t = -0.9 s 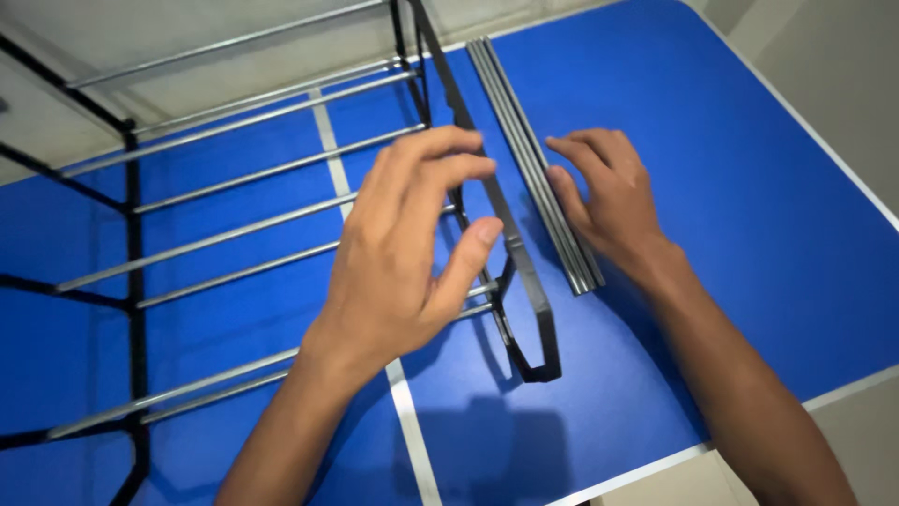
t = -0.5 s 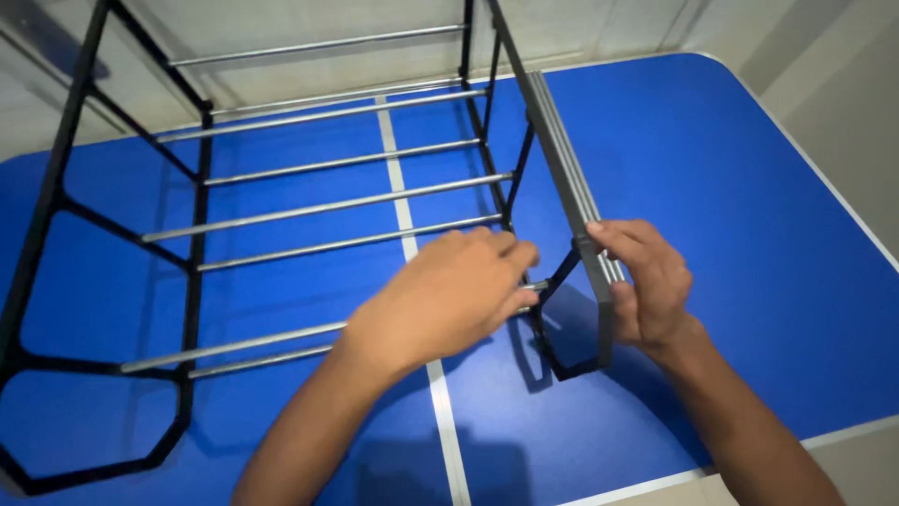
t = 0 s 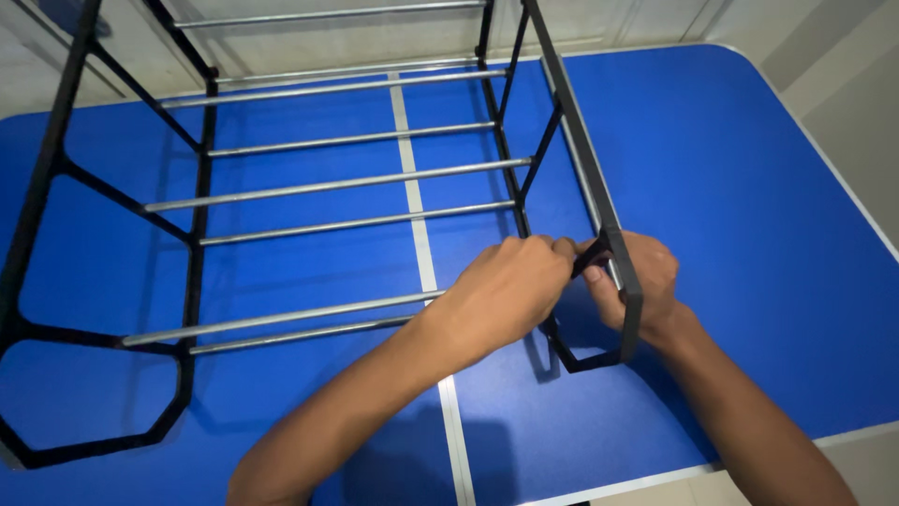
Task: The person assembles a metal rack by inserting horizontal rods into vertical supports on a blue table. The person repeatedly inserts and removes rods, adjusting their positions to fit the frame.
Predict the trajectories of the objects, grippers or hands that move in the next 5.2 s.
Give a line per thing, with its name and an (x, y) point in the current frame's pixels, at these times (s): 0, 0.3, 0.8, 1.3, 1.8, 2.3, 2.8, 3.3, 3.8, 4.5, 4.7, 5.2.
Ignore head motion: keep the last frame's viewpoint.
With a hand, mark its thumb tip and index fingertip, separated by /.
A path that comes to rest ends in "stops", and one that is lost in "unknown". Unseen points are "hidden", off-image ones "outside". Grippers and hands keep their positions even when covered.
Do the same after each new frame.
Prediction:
silver metal rod: (344, 309) (338, 307) (336, 309) (333, 311) (333, 313) (334, 317) (345, 318) (348, 323) (348, 323) (341, 327) (357, 332) (349, 329)
left hand: (549, 270)/(552, 261) (555, 281)/(543, 271) (550, 289)/(541, 280) (560, 289)/(545, 278) (557, 295)/(543, 282) (558, 301)/(548, 284) (519, 297)/(533, 274) (453, 368)/(439, 296) outside (117, 373)/(112, 354) (124, 376)/(113, 354) (124, 374)/(109, 357)
right hand: (587, 262)/(584, 253) (587, 258)/(593, 249) (592, 272)/(607, 243) (601, 244)/(603, 245) (599, 238)/(607, 242) (596, 237)/(605, 239) (610, 244)/(619, 235) (668, 287)/(646, 274) (226, 397)/(196, 372) (152, 369)/(176, 356) (164, 366)/(197, 355) (151, 359)/(173, 348)

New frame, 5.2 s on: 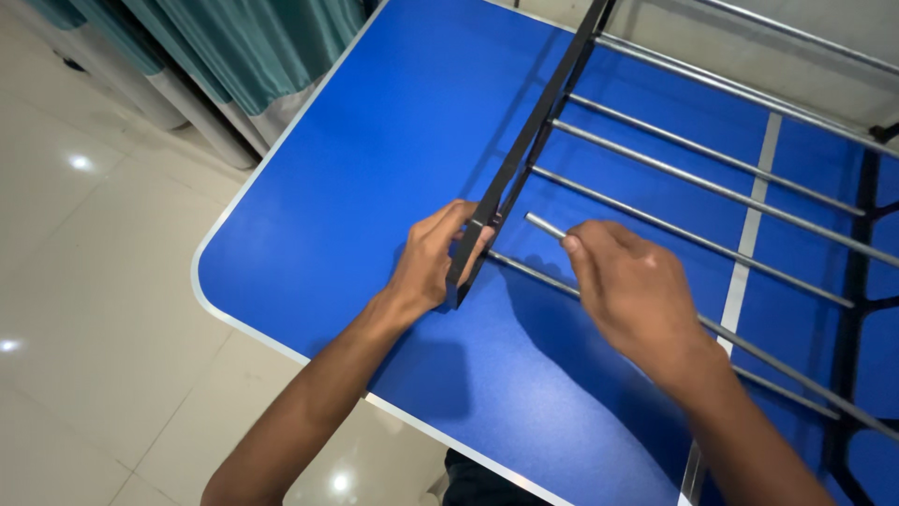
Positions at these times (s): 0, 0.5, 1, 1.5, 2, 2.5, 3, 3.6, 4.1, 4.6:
silver metal rod: (707, 323) (724, 326) (593, 223) outside outside outside outside outside stops
left hand: (491, 231)/(488, 211) (488, 287)/(470, 240) (197, 142)/(220, 71) outside unknown
right hand: (568, 243)/(573, 244) (610, 274)/(626, 262) (762, 287)/(773, 216) outside outside outside outside outside outside outside

